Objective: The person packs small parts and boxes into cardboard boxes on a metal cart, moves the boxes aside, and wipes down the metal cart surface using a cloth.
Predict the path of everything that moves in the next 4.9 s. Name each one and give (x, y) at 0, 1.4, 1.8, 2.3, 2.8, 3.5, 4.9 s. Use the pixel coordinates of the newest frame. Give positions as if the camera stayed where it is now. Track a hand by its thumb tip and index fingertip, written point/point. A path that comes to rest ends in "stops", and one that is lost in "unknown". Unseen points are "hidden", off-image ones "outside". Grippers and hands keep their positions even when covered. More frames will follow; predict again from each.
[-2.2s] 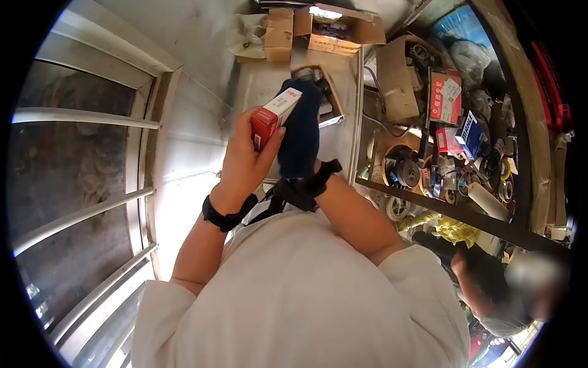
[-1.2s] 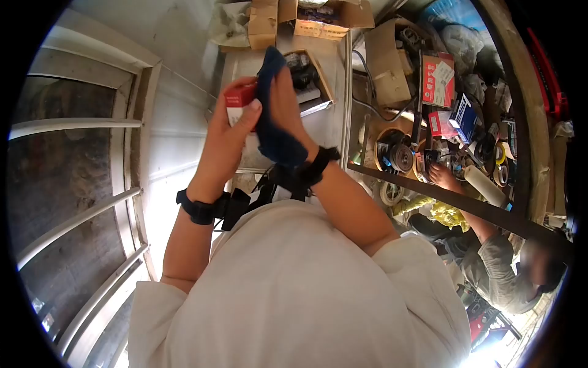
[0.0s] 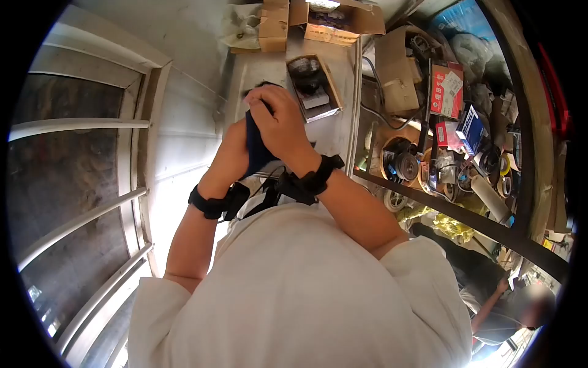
red and white small box: hidden (285, 129) (281, 123) (294, 110) stops
dark blue cloth: (258, 136) (374, 117) (407, 118) (385, 124) (390, 134) (392, 133) (302, 88)
blue-printed cardboard parts box: (313, 87) (313, 87) (313, 87) (313, 87) (315, 87) (311, 94) (291, 85)
left hand: (268, 138)/(271, 126) (281, 133)/(291, 119) (277, 142)/(290, 128) (302, 93)/(305, 79) (308, 88)/(312, 77) (320, 65)/(317, 54) (291, 108)/(291, 98)
right hand: (253, 106)/(251, 104) (406, 115)/(392, 101) (424, 122)/(415, 110) (366, 123)/(375, 109) (381, 137)/(389, 118) (382, 139)/(393, 117) (293, 82)/(293, 75)

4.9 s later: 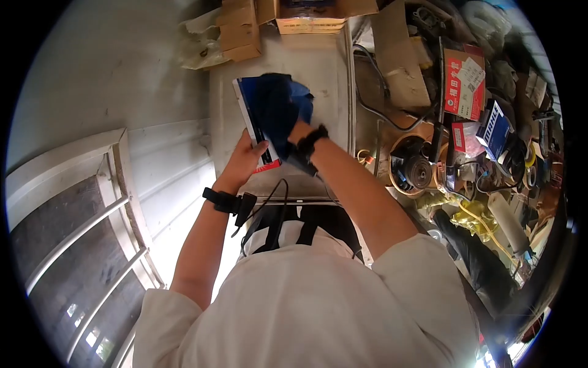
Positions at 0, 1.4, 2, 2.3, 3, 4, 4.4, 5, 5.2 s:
dark blue cloth: (276, 112) (279, 124) (293, 157) (295, 140) (290, 126) (355, 174) (318, 147) (333, 165) (383, 171)
blue-printed cardboard parts box: (262, 112) (273, 108) (272, 112) (276, 111) (251, 120) (294, 110) (301, 112) (297, 111) (300, 107)
left hand: (265, 142)/(265, 127) (281, 155)/(276, 139) (266, 151)/(267, 117) (270, 140)/(267, 131) (238, 150)/(233, 143) (292, 146)/(284, 147) (303, 128)/(298, 140) (290, 102)/(291, 102) (254, 108)/(249, 106)
right hand: (263, 108)/(262, 99) (265, 123)/(264, 110) (280, 160)/(278, 149) (280, 141)/(278, 130) (273, 118)/(272, 115) (347, 176)/(354, 155) (290, 147)/(296, 127) (312, 173)/(336, 140) (368, 168)/(386, 150)

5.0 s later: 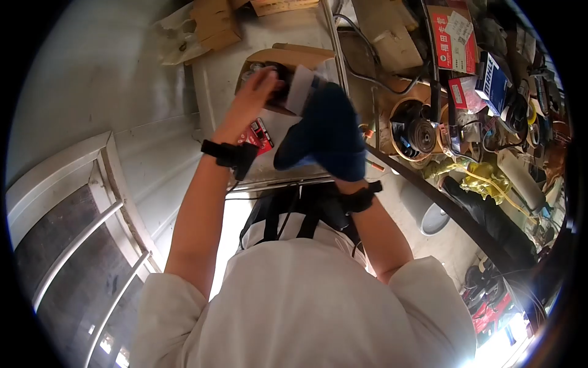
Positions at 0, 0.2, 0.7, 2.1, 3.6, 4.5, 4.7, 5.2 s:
dark blue cloth: (328, 132) (383, 132) (330, 126) (243, 84) (370, 105) (297, 59) (295, 68) (291, 94)
blue-printed cardboard parts box: (283, 83) (288, 83) (283, 87) (273, 86) (261, 83) (254, 76) (258, 67) (263, 70)
left hand: (273, 74)/(275, 76) (240, 90)/(235, 90) (244, 103)/(245, 94) (257, 133)/(251, 119) (231, 119)/(237, 106) (247, 110)/(231, 104) (259, 108)/(243, 100) (258, 109)/(242, 104)
right hand: (307, 143)/(328, 105) (367, 130)/(382, 109) (305, 131)/(325, 95) (237, 103)/(228, 90) (414, 102)/(386, 83) (262, 81)/(260, 68) (263, 87)/(264, 74) (266, 100)/(267, 90)

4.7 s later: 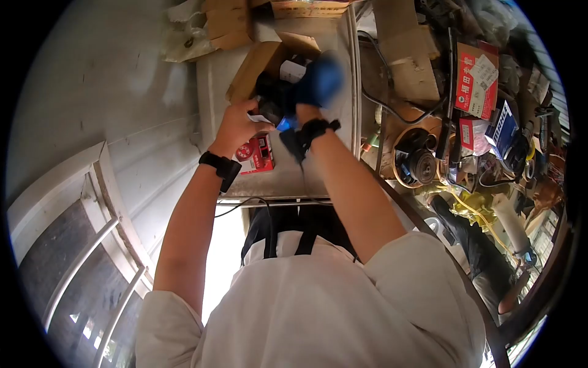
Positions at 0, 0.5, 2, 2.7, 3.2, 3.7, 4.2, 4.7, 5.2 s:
red and white small box: (247, 154) (247, 154) (245, 153) (247, 152) (249, 153) (248, 154) (248, 155) (223, 153) (316, 110)
dark blue cloth: (311, 85) (303, 113) (321, 163) stops
blue-printed cardboard parts box: (274, 81) (278, 85) (286, 109) stops
small white box: (292, 71) (292, 71) (302, 96) (302, 103) (309, 103) (305, 103) (300, 101) (304, 103) hidden
left hand: (269, 128)/(254, 117) (268, 128)/(252, 120) (250, 161)/(224, 143) (248, 162)/(227, 145) (250, 163)/(228, 149) (250, 164)/(229, 152) (247, 164)/(231, 153) (216, 167)/(204, 157) (308, 120)/(293, 100)
right hand: (274, 100)/(276, 87) (276, 116)/(279, 105) (308, 111)/(313, 100) (303, 119)/(302, 109) (320, 109)/(320, 98) (313, 102)/(316, 92) (280, 129)/(285, 114) (307, 103)/(311, 96) (322, 101)/(312, 100)

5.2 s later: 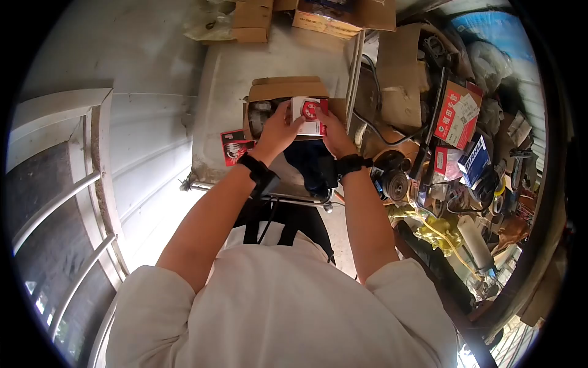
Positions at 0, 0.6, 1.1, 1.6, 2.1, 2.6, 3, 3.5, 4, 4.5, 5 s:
red and white small box: (309, 116) (310, 115) (319, 113) (304, 108) (301, 107) (302, 115) (303, 123) (304, 132) (299, 134) (299, 120) (299, 116)
blue-printed cardboard parts box: (287, 109) (287, 109) (284, 108) (282, 106) (281, 104) (278, 105) (277, 104) (273, 108) (270, 111) (274, 109) (275, 110)
left hand: (302, 122)/(292, 102) (292, 139)/(300, 128) (288, 136)/(296, 122) (281, 135)/(294, 120) (282, 134)/(295, 118) (280, 134)/(294, 121) (280, 135)/(291, 124) (272, 138)/(285, 127) (272, 140)/(285, 131) (264, 140)/(271, 123) (242, 165)/(229, 131)
right hand: (319, 107)/(309, 105) (321, 106)/(310, 109) (318, 111)/(332, 117) (311, 116)/(316, 107) (313, 110)/(316, 104) (300, 105)/(299, 97) (305, 117)/(304, 108) (307, 121)/(305, 116) (297, 125)/(308, 115) (298, 132)/(300, 128) (294, 131)/(301, 126)

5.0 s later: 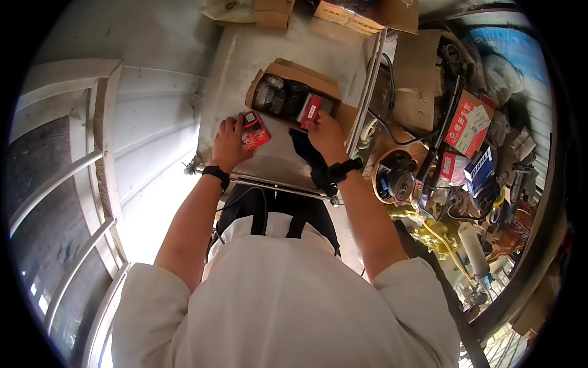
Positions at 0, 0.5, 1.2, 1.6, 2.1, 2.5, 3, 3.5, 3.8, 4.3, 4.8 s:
blue-printed cardboard parts box: (293, 98) (294, 95) (298, 95) (298, 97) (299, 97) (300, 97) (253, 113) (240, 112) (237, 110) (226, 99) (230, 106)
red and black small box: (253, 131) (309, 119) (337, 104) (333, 101) (273, 120) stops
large brown cardboard box: (356, 14) (356, 14) (356, 14) (356, 14) (356, 14) (356, 14) (356, 14) (356, 14) outside (352, 17) (331, 86)
left hand: (251, 152)/(240, 116) (304, 147)/(299, 94) (311, 132)/(324, 106) (297, 132)/(308, 110) (289, 127)/(298, 105) (252, 104)/(246, 104) (205, 129)/(203, 130) (216, 113)/(199, 94) (271, 138)/(282, 95) (257, 105)/(240, 64) (263, 106)/(251, 74)
right hand: (309, 122)/(316, 117) (341, 111)/(321, 112) (327, 110)/(343, 110) (326, 114)/(346, 99) (329, 110)/(349, 92) (340, 115)/(344, 118) (300, 127)/(303, 131) (319, 68)/(329, 64) (358, 21)/(360, 9) (348, 39)/(347, 35) (315, 120)/(314, 109)

